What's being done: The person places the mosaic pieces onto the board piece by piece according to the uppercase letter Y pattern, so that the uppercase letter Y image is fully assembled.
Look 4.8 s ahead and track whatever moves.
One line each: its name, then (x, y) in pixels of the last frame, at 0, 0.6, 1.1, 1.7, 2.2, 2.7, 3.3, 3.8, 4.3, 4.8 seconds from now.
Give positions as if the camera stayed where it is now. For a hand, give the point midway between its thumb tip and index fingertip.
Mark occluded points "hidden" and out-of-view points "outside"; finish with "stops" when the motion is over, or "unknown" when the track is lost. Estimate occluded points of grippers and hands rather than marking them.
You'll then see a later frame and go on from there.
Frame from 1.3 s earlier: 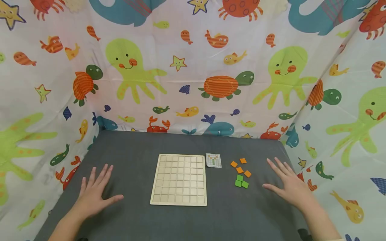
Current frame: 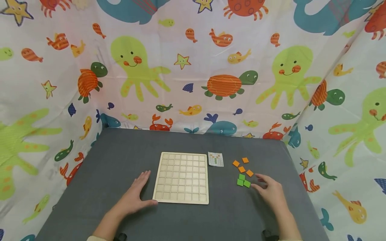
green square mosaic tile: (247, 183) (247, 183) (247, 184) (248, 182) (242, 176) (232, 173) (222, 175) (216, 176) (209, 176) (203, 177)
right hand: (253, 178) (250, 182) (248, 184) (249, 182) (244, 176) (233, 174) (223, 175) (218, 176) (210, 177) (204, 177)

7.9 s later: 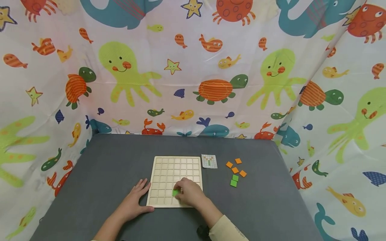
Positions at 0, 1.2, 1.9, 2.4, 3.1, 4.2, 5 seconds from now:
right hand: (177, 192) (196, 178) (211, 175) (220, 176) (235, 180) (234, 183) (229, 180)

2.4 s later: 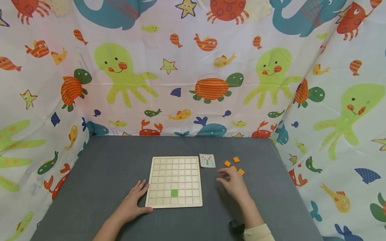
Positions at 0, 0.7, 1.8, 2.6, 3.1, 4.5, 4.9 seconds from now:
green square mosaic tile: (232, 182) (232, 182) (231, 181) (226, 178) (218, 175) (198, 178) (192, 177)
right hand: (219, 175) (233, 179) (232, 182) (228, 178) (220, 176) (199, 177) (194, 177)

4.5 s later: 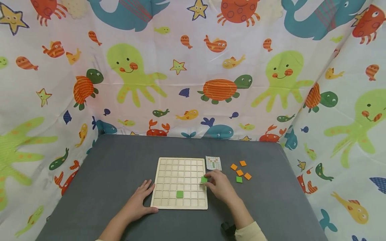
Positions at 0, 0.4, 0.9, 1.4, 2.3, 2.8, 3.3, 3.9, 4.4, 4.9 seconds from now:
green square mosaic tile: (204, 180) (198, 179) (191, 180) (185, 181) (180, 185) stops
right hand: (205, 180) (199, 179) (194, 180) (187, 181) (182, 184) (182, 186) (183, 184) (191, 178) (202, 177) (208, 177)

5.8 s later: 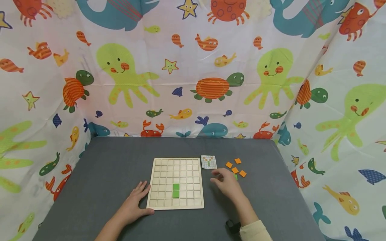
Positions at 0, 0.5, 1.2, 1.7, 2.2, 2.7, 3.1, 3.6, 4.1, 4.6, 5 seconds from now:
green square mosaic tile: (236, 177) (236, 177) (236, 177) (234, 177) (234, 177) (232, 178) (227, 175) (219, 174) (212, 175) (208, 174) (203, 174)
right hand: (213, 175) (220, 175) (233, 176) (236, 178) (235, 178) (233, 179) (228, 176) (220, 175) (213, 175) (209, 175) (204, 174)

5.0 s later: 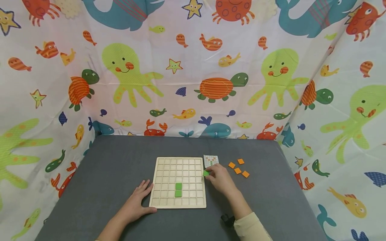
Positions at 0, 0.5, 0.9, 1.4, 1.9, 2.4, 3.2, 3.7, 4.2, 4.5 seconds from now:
green square mosaic tile: (206, 173) (198, 173) (193, 174) (187, 174) (180, 174) (178, 177) stops
right hand: (207, 174) (199, 174) (194, 174) (189, 173) (182, 174) (179, 177) (180, 178) (191, 173) (200, 173) (206, 172)

